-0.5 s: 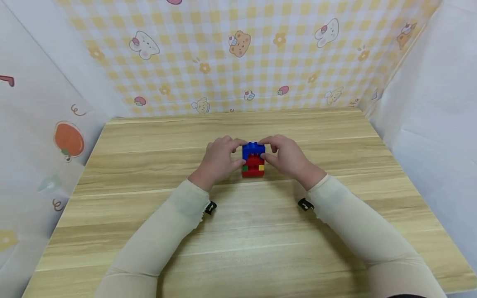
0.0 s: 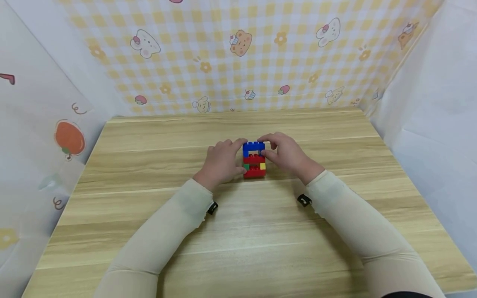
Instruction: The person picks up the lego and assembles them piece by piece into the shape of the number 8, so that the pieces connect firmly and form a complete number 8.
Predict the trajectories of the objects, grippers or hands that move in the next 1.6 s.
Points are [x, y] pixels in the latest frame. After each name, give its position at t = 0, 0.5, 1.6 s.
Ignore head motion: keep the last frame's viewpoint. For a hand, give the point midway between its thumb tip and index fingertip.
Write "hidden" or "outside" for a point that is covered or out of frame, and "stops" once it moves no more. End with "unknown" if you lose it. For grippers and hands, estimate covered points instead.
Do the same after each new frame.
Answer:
right hand: [257, 147] [256, 156] [256, 162]

